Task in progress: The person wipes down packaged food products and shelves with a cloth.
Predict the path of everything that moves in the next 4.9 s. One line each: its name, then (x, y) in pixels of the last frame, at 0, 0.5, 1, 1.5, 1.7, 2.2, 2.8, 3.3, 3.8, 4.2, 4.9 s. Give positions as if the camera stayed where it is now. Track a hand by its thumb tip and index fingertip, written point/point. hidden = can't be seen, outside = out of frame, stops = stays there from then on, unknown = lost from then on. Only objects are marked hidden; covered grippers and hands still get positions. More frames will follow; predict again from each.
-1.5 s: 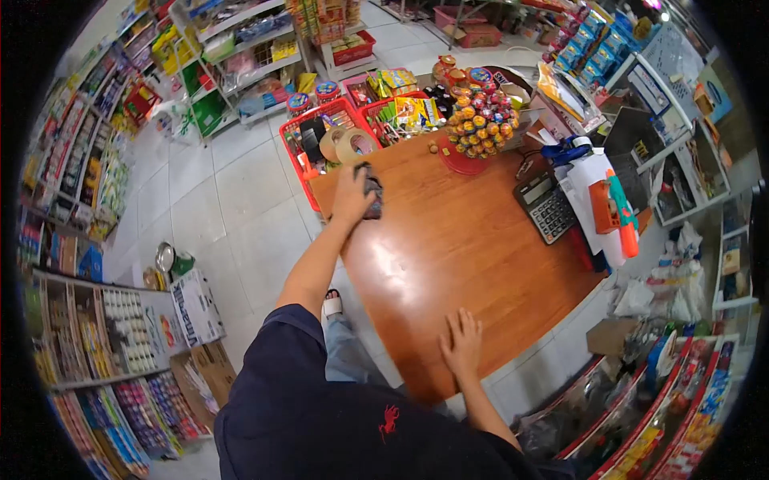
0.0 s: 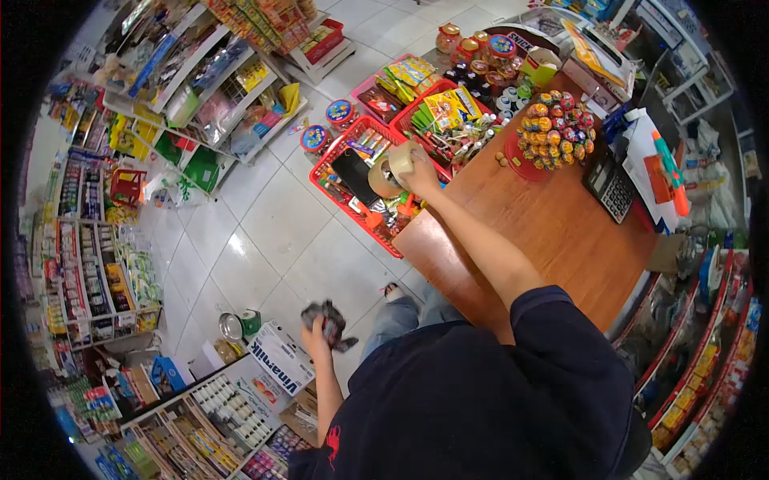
dark patterned cloth: (327, 324) (384, 204) (419, 239) (374, 235) (387, 228) (287, 341) (353, 451) outside outside outside outside
clear packing tape roll: (405, 162) (416, 222) (450, 242) (413, 204) (404, 155) (392, 174) hidden hidden hidden hidden hidden
left hand: (319, 315)/(318, 313) (382, 195)/(380, 179) (425, 233)/(422, 203) (362, 201)/(387, 194) (358, 204)/(388, 198) (266, 339)/(275, 327) (341, 459)/(340, 452) outside outside outside outside
right hand: (400, 173)/(409, 150) (438, 211)/(425, 217) (467, 234)/(462, 248) (460, 216)/(445, 198) (445, 169)/(427, 151) (393, 177)/(393, 157) (320, 352)/(311, 347) outside outside outside outside

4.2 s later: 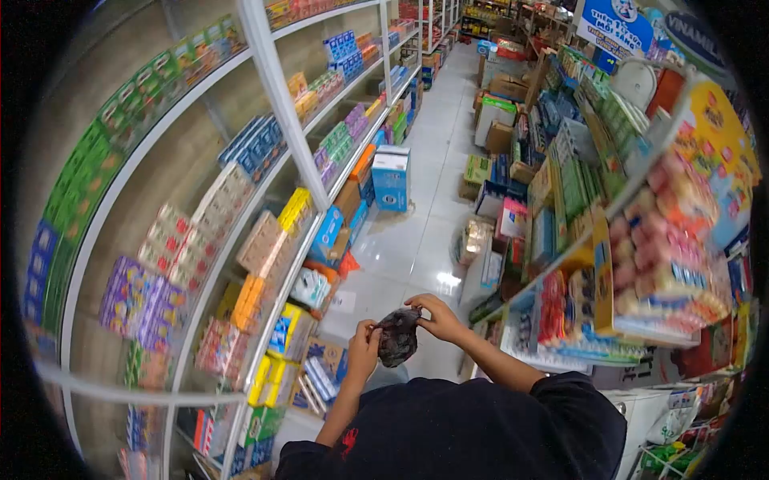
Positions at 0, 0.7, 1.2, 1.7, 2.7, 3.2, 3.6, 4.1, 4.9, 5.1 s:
dark patterned cloth: (398, 335) (454, 118) (447, 63) (459, 53) (455, 22) (473, 24) (487, 27) (490, 34) (499, 49) (509, 48)
left hand: (379, 332)/(375, 326) (440, 114)/(437, 109) (446, 58)/(451, 53) (456, 46)/(458, 45) (452, 26)/(450, 22) (471, 24)/(471, 24) (484, 28)/(486, 30) (482, 3)/(482, 3) (490, 44)/(493, 44) unknown
right hand: (414, 320)/(412, 308) (481, 126)/(479, 117) (448, 68)/(449, 66) (471, 59)/(469, 57) (460, 23)/(459, 22) (477, 24)/(476, 25) (487, 24)/(489, 26) (489, 32)/(494, 36) (497, 47)/(499, 47) (508, 48)/(512, 48)

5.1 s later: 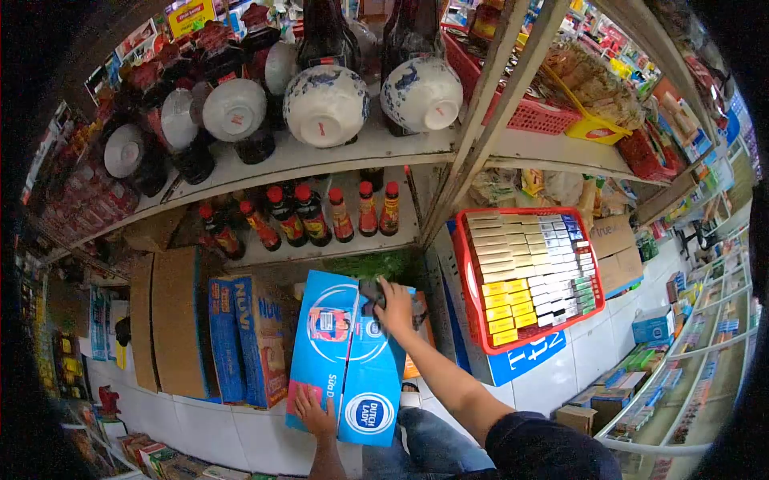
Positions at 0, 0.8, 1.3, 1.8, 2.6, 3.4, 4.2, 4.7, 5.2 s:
dark patterned cloth: (384, 298) (388, 295) (387, 378) (388, 357) (366, 359) (323, 359) (338, 283) (341, 282) (324, 295)
right hand: (378, 303)/(380, 284) (382, 293)/(385, 288) (357, 408)/(357, 402) (354, 378)/(358, 374) (360, 360)/(366, 354) (342, 384)/(355, 366) (344, 383)/(361, 360) (347, 381)/(360, 360) (349, 380)/(359, 360)

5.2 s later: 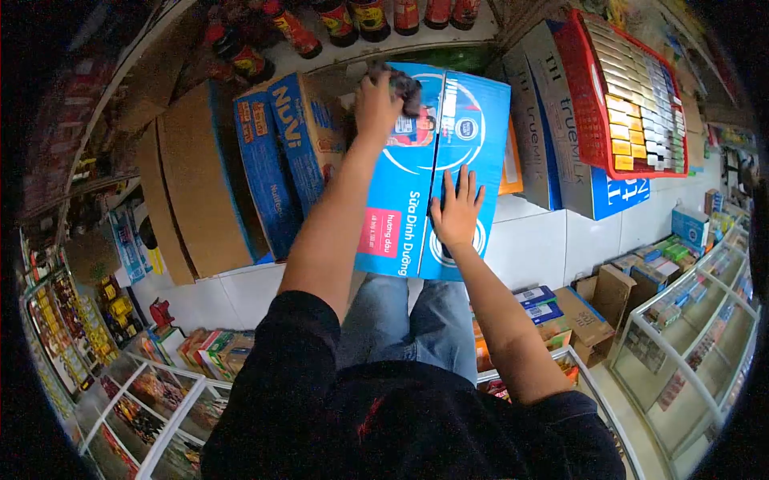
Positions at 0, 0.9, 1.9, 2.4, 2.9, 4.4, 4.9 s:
dark patterned cloth: (398, 89) (425, 91) (393, 266) (330, 323) (373, 244) (326, 111) (323, 99)
blue and brown NuVi carton: (292, 162) (292, 162) (292, 162) (292, 162) (292, 162) (258, 176) (258, 171)
left hand: (402, 100)/(387, 72) (427, 100)/(408, 76) (400, 280)/(386, 256) (345, 328)/(314, 319) (327, 289)/(325, 248) (273, 202)/(254, 167) (271, 201)/(258, 172)

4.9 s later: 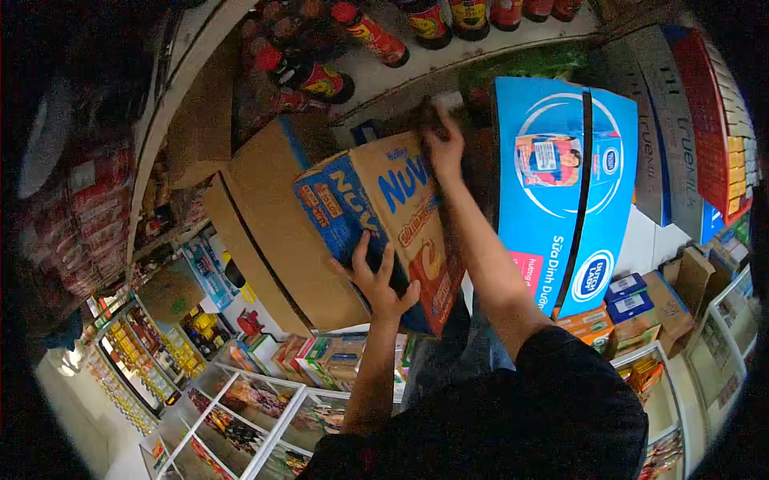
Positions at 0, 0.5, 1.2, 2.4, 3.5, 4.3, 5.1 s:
dark patterned cloth: (431, 120) (393, 180) (411, 194) (443, 282) (443, 243) (462, 331) (394, 273)
blue and brown NuVi carton: (382, 228) (375, 229) (379, 233) (394, 251) (423, 260) (414, 277) (395, 257)
left hand: (418, 277)/(392, 240) (415, 280)/(390, 243) (414, 278)/(388, 241) (418, 274)/(388, 237) (425, 273)/(400, 240) (428, 280)/(390, 252) (396, 287)/(385, 250)
right hand: (422, 133)/(431, 115) (386, 188)/(395, 171) (402, 211)/(405, 193) (436, 296)/(443, 277) (454, 241)/(454, 235) (461, 343)/(452, 334) (396, 279)/(394, 258)

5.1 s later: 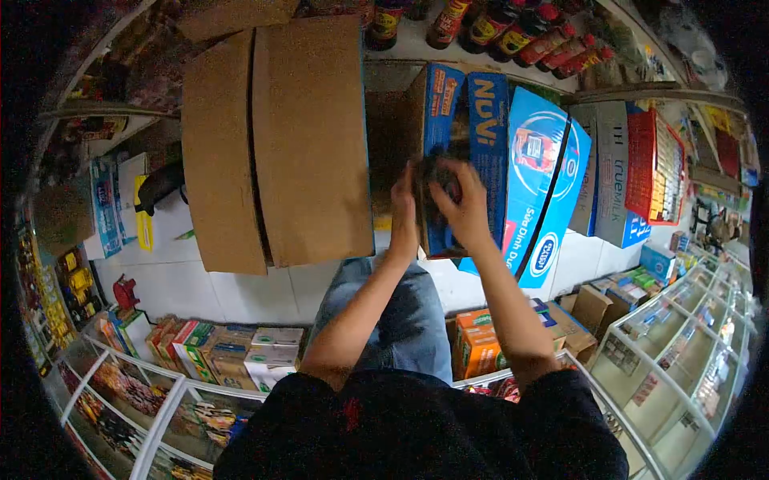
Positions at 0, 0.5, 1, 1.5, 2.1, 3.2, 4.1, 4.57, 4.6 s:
dark patterned cloth: (437, 180) (388, 200) (406, 205) (404, 219) (421, 73) (292, 216) (288, 104) (335, 204) (333, 186)
blue and brown NuVi carton: (460, 156) (456, 159) (444, 155) (431, 157) (447, 144) (436, 167) stops
left hand: (432, 196)/(414, 166) (397, 215)/(360, 189) (409, 217)/(388, 188) (404, 193)/(398, 182) (430, 96)/(410, 72) (257, 240)/(223, 223) (254, 223)/(234, 207) stops
right hand: (437, 186)/(444, 164) (431, 207)/(455, 164) (440, 207)/(468, 173) (439, 209)/(465, 179) (437, 212)/(467, 184) (315, 252)/(287, 222) (262, 139)/(251, 117) (341, 243)/(321, 239) (343, 232)/(323, 228)

